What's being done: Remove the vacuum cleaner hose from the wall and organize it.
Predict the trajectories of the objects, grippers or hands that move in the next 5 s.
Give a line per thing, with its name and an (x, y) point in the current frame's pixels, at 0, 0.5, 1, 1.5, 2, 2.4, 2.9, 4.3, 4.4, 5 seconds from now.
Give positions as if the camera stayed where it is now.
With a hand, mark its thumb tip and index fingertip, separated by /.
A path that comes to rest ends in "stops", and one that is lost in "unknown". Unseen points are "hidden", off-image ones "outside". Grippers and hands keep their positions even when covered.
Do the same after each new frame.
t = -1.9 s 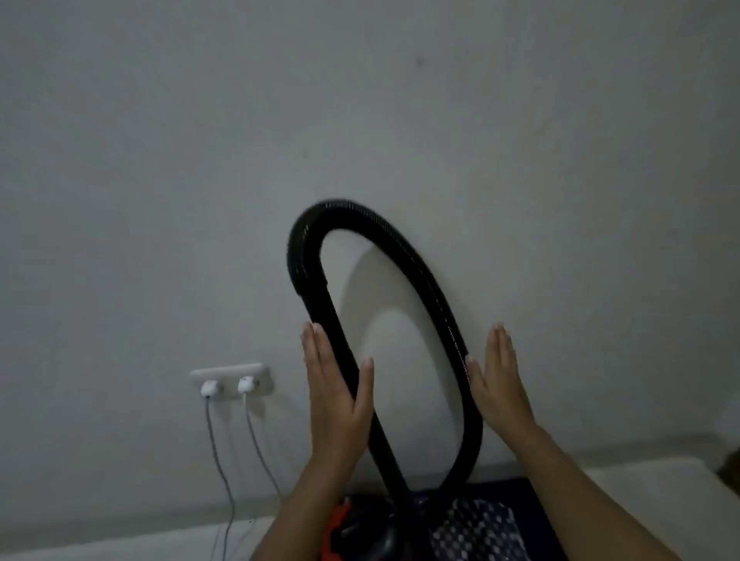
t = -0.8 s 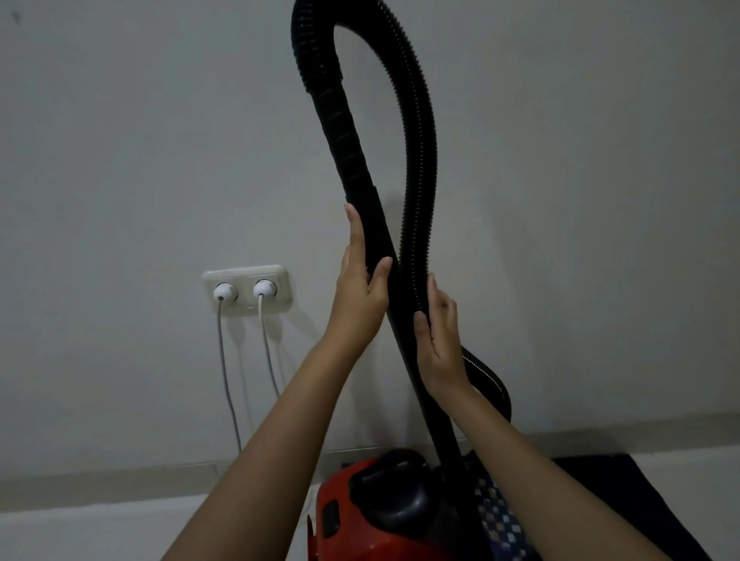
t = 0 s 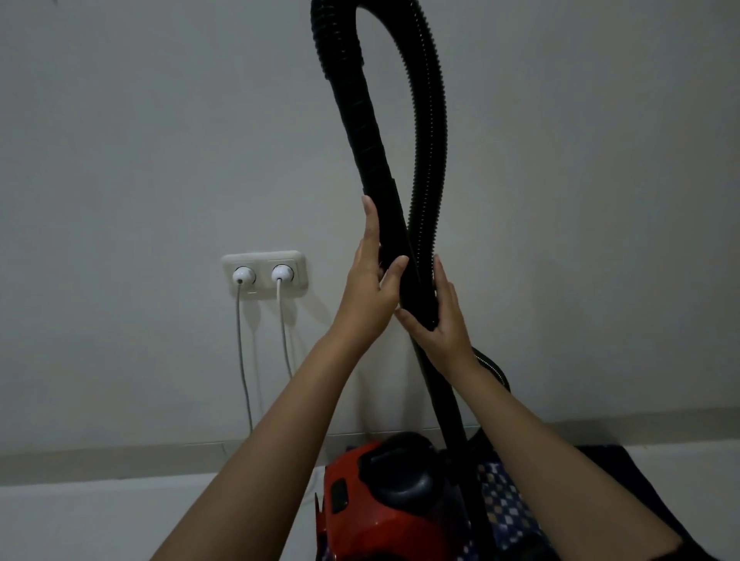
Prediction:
black vacuum hose and wand: (412, 278) (381, 290) (396, 328) (416, 366) (404, 376) (407, 382) (418, 352) hidden hidden hidden
red and black vacuum cleaner body: (388, 500) (388, 500) (388, 500) (388, 500) (388, 500) (400, 509) (402, 535) hidden hidden hidden
left hand: (406, 253)/(370, 187) (369, 269)/(324, 215) (377, 318)/(315, 280) (397, 357)/(338, 322) (403, 449)/(377, 418) (403, 460)/(404, 429) (424, 477)/(431, 441) unknown
right hand: (395, 303)/(436, 251) (369, 325)/(401, 247) (400, 356)/(415, 276) (416, 390)/(433, 315) (406, 400)/(419, 327) (411, 403)/(418, 333) (418, 381)/(420, 308) unknown

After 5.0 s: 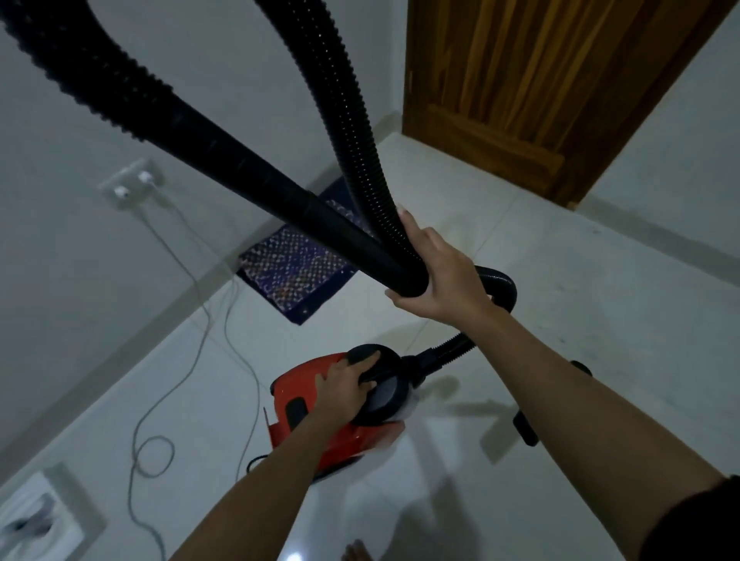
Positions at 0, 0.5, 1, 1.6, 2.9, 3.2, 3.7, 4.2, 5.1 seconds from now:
black vacuum hose and wand: (384, 264) (367, 336) (349, 353) (341, 358) (329, 364) (328, 370) (321, 390) (319, 372) (307, 416)
red and black vacuum cleaner body: (345, 408) (346, 435) (347, 414) (346, 415) (339, 404) stops
left hand: (368, 375)/(378, 344) (360, 411)/(365, 387) (358, 394)/(361, 374) (324, 399)/(322, 386) (314, 408)/(299, 398) (295, 394)/(289, 383) (247, 395)/(216, 382) (270, 360)/(238, 350) (251, 436)/(244, 398)
right hand: (388, 287)/(401, 200) (364, 351)/(372, 299) (346, 368)/(348, 326) (339, 370)/(341, 331) (328, 375)/(326, 336) (325, 382)/(324, 342) (328, 383)/(323, 348) (328, 369)/(330, 335) (335, 422)/(311, 399)

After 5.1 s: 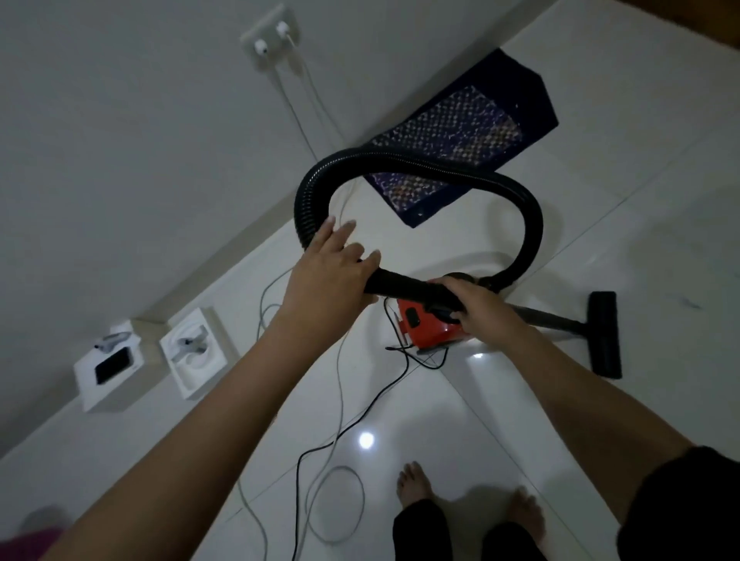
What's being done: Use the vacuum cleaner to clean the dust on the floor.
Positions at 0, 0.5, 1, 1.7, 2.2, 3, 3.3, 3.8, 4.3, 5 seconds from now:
black vacuum hose and wand: (434, 295) (500, 334) (556, 353) (593, 369) (610, 314) (612, 280) (593, 276) (573, 310) (562, 391) (602, 339)
left hand: (377, 294)/(373, 254) (459, 334)/(443, 327) (517, 404)/(504, 388) (560, 443)/(565, 446) (590, 382)/(586, 369) (574, 353)/(593, 326) (555, 337)/(565, 322) (520, 375)/(541, 353) (501, 456)/(525, 446) (550, 401)/(569, 374)
right hand: (459, 314)/(434, 283) (499, 340)/(506, 311) (518, 351)/(531, 344) (556, 376)/(565, 364) (581, 325)/(584, 318) (592, 285)/(594, 288) (573, 279)/(583, 283) (550, 313)/(551, 315) (539, 382)/(543, 383) (576, 342)/(577, 341)

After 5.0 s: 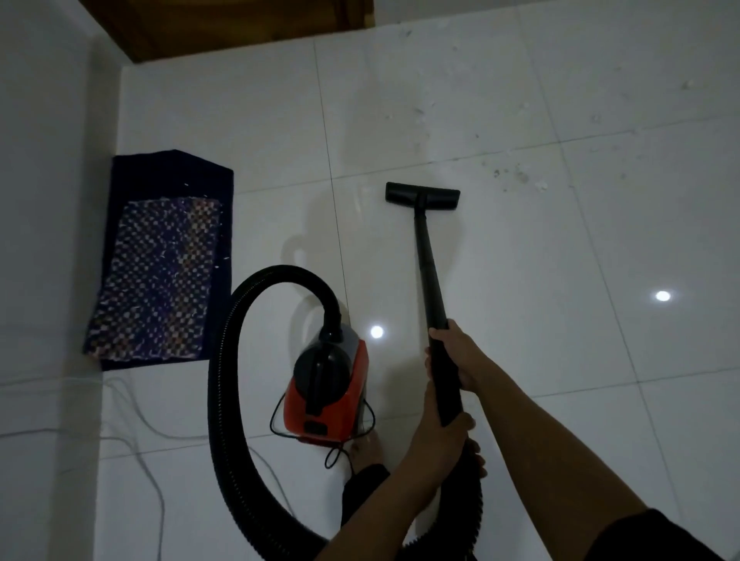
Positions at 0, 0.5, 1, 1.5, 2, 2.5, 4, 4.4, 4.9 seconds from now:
black vacuum hose and wand: (437, 318) (424, 263) (436, 199) (428, 173) (424, 173) (435, 182) (429, 48) (427, 36) (440, 29)
left hand: (473, 420)/(455, 374) (455, 345)/(447, 323) (479, 259)/(454, 237) (465, 228)/(441, 206) (450, 229)/(433, 202) (463, 240)/(444, 215) (450, 72)/(432, 72) (443, 55)/(430, 50) (452, 51)/(440, 48)
right hand: (427, 332)/(426, 327) (415, 281)/(416, 277) (430, 219)/(428, 216) (421, 197)/(420, 192) (417, 193)/(415, 194) (426, 201)/(425, 200) (422, 72)/(427, 69) (419, 61)/(426, 63) (432, 51)/(436, 53)

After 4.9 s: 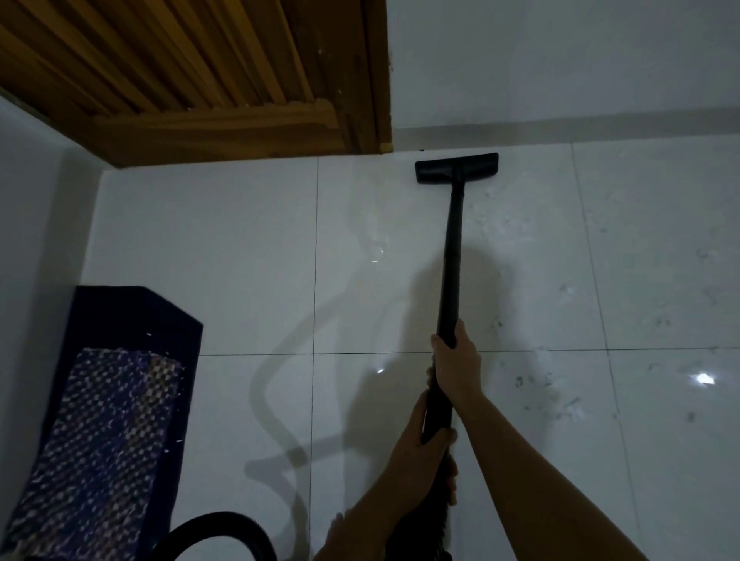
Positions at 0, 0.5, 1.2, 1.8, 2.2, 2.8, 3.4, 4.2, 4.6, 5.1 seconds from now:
black vacuum hose and wand: (447, 324) (474, 304) (503, 324) (496, 363) (486, 390) (491, 434) (450, 459) (463, 514) outside outside
left hand: (452, 430)/(440, 384) (481, 401)/(474, 362) (511, 430)/(503, 382) (504, 487)/(492, 428) (493, 524)/(482, 461) outside/(480, 507) outside/(440, 535) outside outside outside
right hand: (434, 337)/(443, 324) (458, 318)/(464, 309) (485, 334)/(490, 328) (478, 371)/(483, 363) (468, 398)/(472, 389) (473, 437)/(477, 427) (435, 456)/(442, 446) (446, 510)/(454, 495) (461, 560)/(468, 543) outside

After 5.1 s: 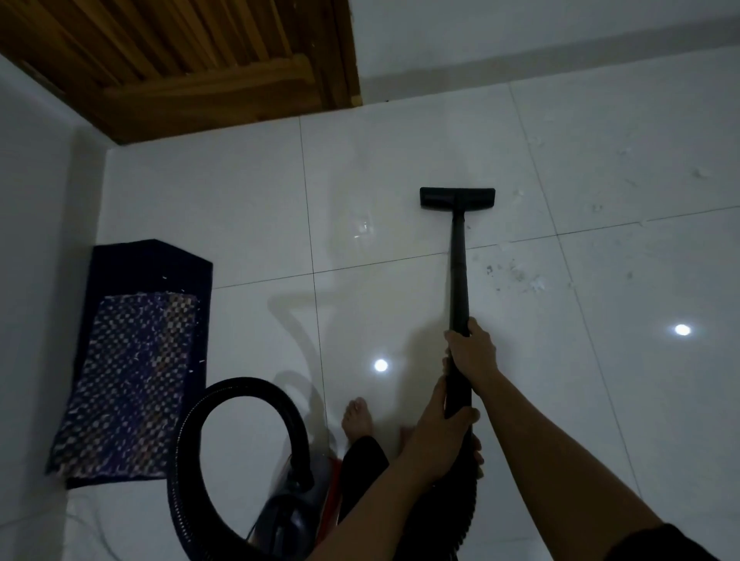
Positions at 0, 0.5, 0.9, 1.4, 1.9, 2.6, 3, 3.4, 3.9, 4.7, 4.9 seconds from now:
black vacuum hose and wand: (459, 320) (467, 365) (460, 411) (463, 458) (514, 536) outside (533, 555) (523, 491) (521, 437) (565, 463) (570, 513)
left hand: (479, 413)/(460, 367) (482, 474)/(467, 422) (475, 538)/(458, 471) outside/(465, 525) outside outside outside outside outside/(524, 507) outside/(558, 526) outside
right hand: (447, 334)/(453, 328) (453, 377)/(458, 368) (446, 420)/(451, 409) (449, 461)/(454, 449) (490, 529)/(497, 508) outside (509, 552)/(514, 528) (501, 496)/(505, 481) (500, 444)/(504, 431) (543, 466)/(544, 454) (546, 509)/(548, 490)

